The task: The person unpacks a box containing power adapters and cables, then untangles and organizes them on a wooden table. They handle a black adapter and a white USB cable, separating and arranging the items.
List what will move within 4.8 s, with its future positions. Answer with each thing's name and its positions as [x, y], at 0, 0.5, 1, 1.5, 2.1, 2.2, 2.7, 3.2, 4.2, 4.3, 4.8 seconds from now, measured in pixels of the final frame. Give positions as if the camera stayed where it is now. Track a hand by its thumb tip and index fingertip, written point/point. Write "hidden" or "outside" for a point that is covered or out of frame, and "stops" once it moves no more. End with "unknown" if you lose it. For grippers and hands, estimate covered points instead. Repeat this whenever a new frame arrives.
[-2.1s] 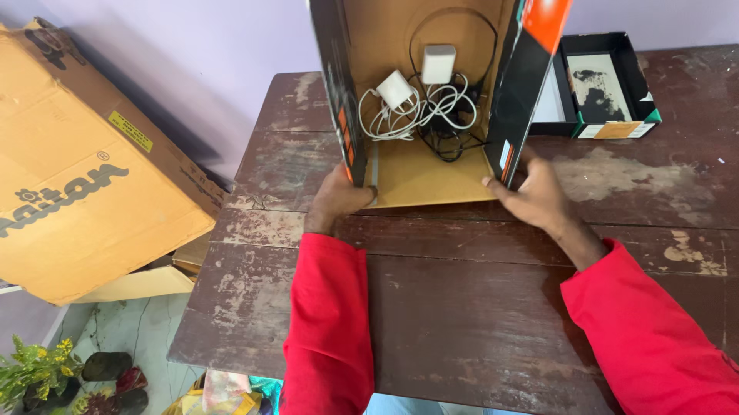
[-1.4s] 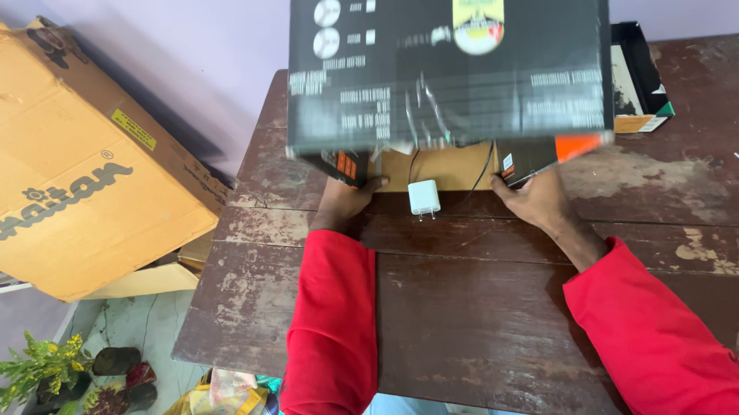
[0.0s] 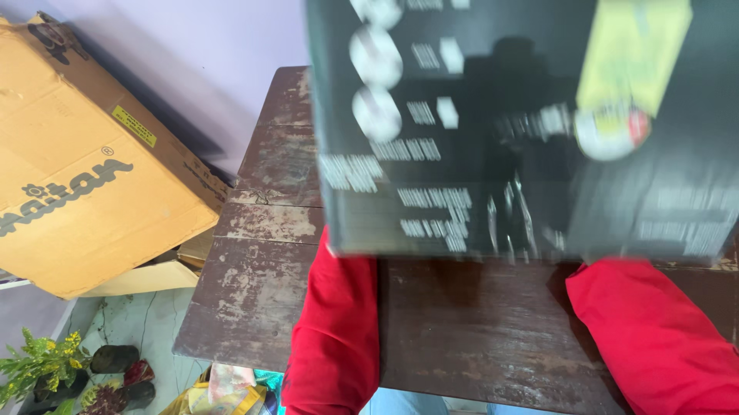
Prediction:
black and orange cardboard box: [520, 127] [459, 67] [388, 68] [341, 74] [337, 87] stops
black power adapter with yellow sticker: hidden [487, 216] [487, 216] [487, 216] [515, 191] [518, 187] [564, 173] [595, 158] [553, 191] [556, 193] [569, 180]
slim black charger with cable: hidden [471, 192] [471, 192] [471, 192] [471, 192] [471, 192] [471, 192] [471, 192] [509, 197] [504, 201] [497, 199]
white charger with USB cable: hidden [427, 197] [427, 197] [427, 197] [427, 197] [427, 197] [427, 197] [441, 200] [448, 197] stops
left hand: [383, 138]/[380, 145] [366, 129]/[369, 113] [313, 126]/[316, 111] [262, 121]/[253, 120] [428, 142]/[427, 118] [432, 146]/[425, 123] [439, 158]/[435, 141] [450, 211]/[457, 142] [449, 167]/[448, 145] [449, 171]/[453, 142] [430, 166]/[445, 141]
right hand: [522, 148]/[533, 139] [529, 140]/[537, 119] [510, 155]/[507, 122] [495, 161]/[494, 142] [501, 210]/[487, 158] [508, 206]/[494, 152] [568, 180]/[573, 132] [597, 161]/[608, 130] [521, 210]/[527, 170] [527, 204]/[530, 174] [543, 175]/[544, 162]

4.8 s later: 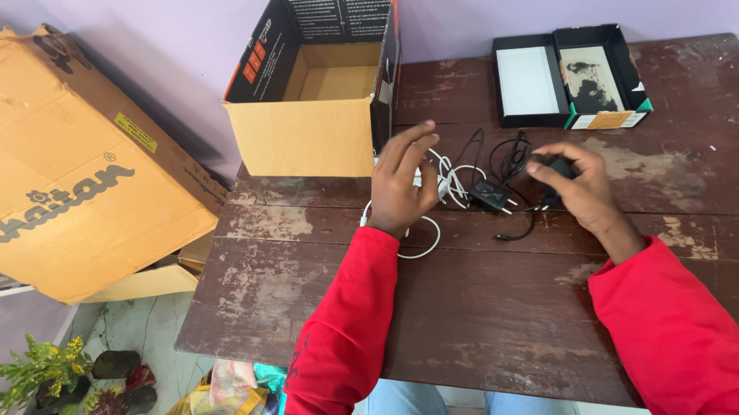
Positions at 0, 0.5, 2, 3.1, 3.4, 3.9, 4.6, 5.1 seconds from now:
black power adapter with yellow sticker: [554, 173] [537, 181] [538, 181] [558, 172] [517, 195] [539, 185] [555, 176] [537, 195]
slim black charger with cable: [488, 195] [488, 195] [488, 195] [499, 191] [489, 206] [511, 193] [523, 182] [504, 209]
white charger with USB cable: [439, 187] [439, 187] [435, 183] [433, 182] [439, 188] [450, 202] [451, 211] [445, 181]
left hand: [420, 162]/[433, 137] [386, 137]/[369, 118] [447, 180]/[448, 155] [424, 156]/[422, 135] [448, 163]/[440, 148] [460, 175]/[451, 162] [457, 230]/[475, 170] [460, 192]/[445, 139]
right hand: [530, 170]/[531, 157] [516, 173]/[515, 165] [519, 176]/[528, 131] [532, 166]/[541, 147] [480, 227]/[490, 156] [506, 206]/[513, 149] [517, 196]/[533, 136] [508, 227]/[503, 158]

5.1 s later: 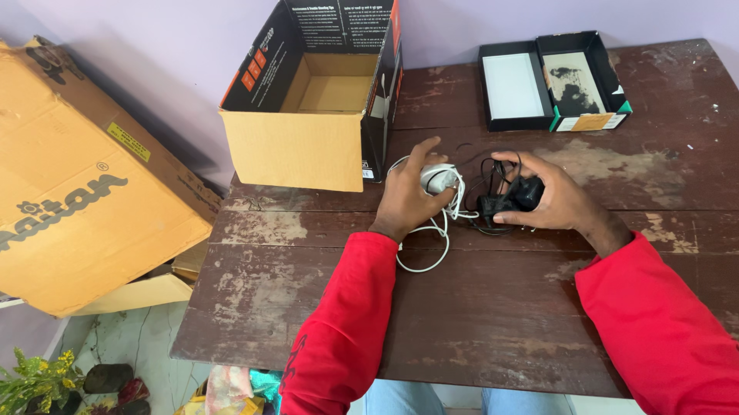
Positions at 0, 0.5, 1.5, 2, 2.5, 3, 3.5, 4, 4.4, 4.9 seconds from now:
black power adapter with yellow sticker: [527, 191] [539, 187] [535, 175] [535, 174] [533, 176] [537, 160] [447, 163] [371, 148] [430, 161] [413, 144]
slim black charger with cable: [495, 205] [497, 202] [497, 202] [497, 202] [497, 202] [497, 202] [497, 202] [514, 186] [506, 193] [513, 194]
left hand: [453, 190]/[438, 139] [460, 190]/[441, 178] [456, 192]/[445, 149] [448, 171]/[435, 134] [447, 192]/[431, 168] [482, 198]/[465, 142] [464, 180]/[447, 149] [344, 150]/[378, 155] [412, 163]/[436, 157] [415, 155]/[410, 125]
right hand: [500, 223]/[494, 157] [531, 202]/[507, 156] [517, 176]/[510, 158] [522, 169]/[520, 153] [527, 186]/[512, 159] [554, 156]/[547, 132] [498, 171]/[507, 147] [560, 150]/[561, 133] [487, 196]/[486, 164] [537, 153]/[533, 128]

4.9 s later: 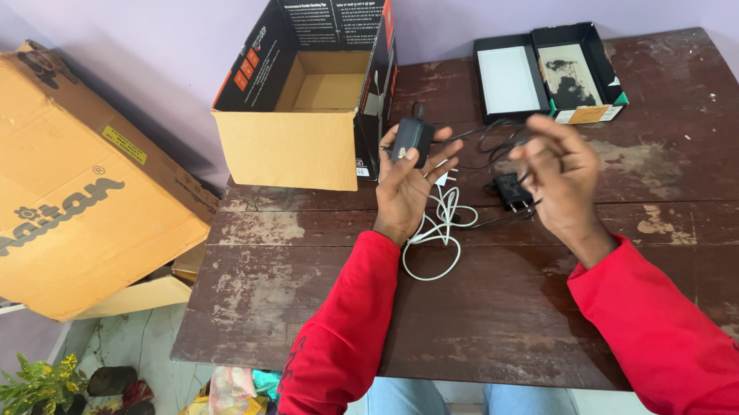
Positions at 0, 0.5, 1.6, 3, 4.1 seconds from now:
black power adapter with yellow sticker: [411, 142] [432, 170] [382, 153] [468, 175] [424, 150]
left hand: [413, 153]/[408, 123] [454, 186]/[437, 152] [395, 147]/[382, 137] [471, 180]/[470, 160] [397, 142]/[422, 126]
right hand: [536, 150]/[532, 125] [483, 190]/[480, 164] [602, 115]/[583, 106] [480, 199]/[497, 156] [488, 183]/[494, 169]

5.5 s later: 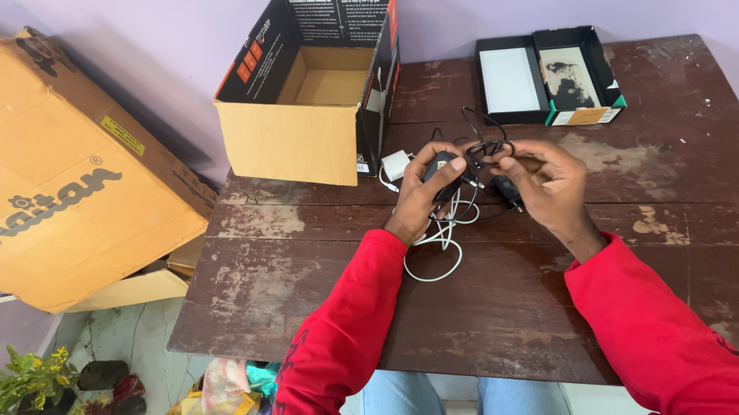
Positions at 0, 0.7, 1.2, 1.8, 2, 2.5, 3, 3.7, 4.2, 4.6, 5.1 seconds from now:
black power adapter with yellow sticker: [443, 175] [446, 176] [417, 161] [399, 157] [407, 162] [443, 173] [439, 168] [439, 170] [421, 165] [411, 163] [422, 168]
left hand: [461, 161]/[460, 159] [447, 155]/[458, 156] [406, 140]/[420, 136] [375, 136]/[398, 133] [384, 139]/[410, 136] [438, 150]/[454, 152] [434, 145]/[445, 151] [437, 150]/[444, 151] [412, 141]/[423, 151] [393, 140]/[412, 148] [421, 148]/[425, 150]
right hand: [505, 161]/[504, 146] [480, 198]/[479, 147] [487, 175]/[490, 162] [568, 119]/[572, 97] [568, 123]/[580, 102] [488, 189]/[488, 171] [530, 147]/[523, 143] [470, 206]/[470, 207] [657, 116]/[619, 146] [685, 106]/[640, 129] [489, 190]/[483, 184]

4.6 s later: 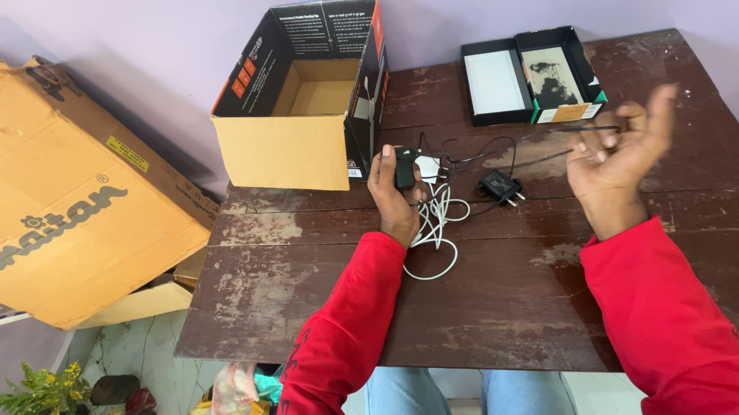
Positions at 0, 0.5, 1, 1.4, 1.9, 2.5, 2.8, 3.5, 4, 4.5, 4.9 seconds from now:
black power adapter with yellow sticker: [403, 168] [414, 172] [406, 165] [386, 160] [396, 160] [426, 167] [415, 163] [416, 165] [416, 165] [424, 166] [418, 164]
left hand: [385, 147]/[404, 154] [412, 153]/[417, 155] [407, 147]/[408, 149] [377, 144]/[382, 146] [393, 146]/[393, 147] [430, 158]/[422, 147] [418, 153]/[412, 146] [411, 151]/[415, 150] [406, 150]/[416, 148] [405, 149]/[423, 146] [394, 146]/[416, 147]
right hand: [663, 102]/[623, 126] [480, 191]/[474, 185] [453, 218]/[449, 220] [608, 103]/[589, 112] [577, 123]/[567, 132] [542, 138]/[530, 141] [613, 103]/[605, 106] [608, 114]/[593, 124] [608, 117]/[645, 97] [455, 208]/[459, 175] [528, 161]/[531, 123]

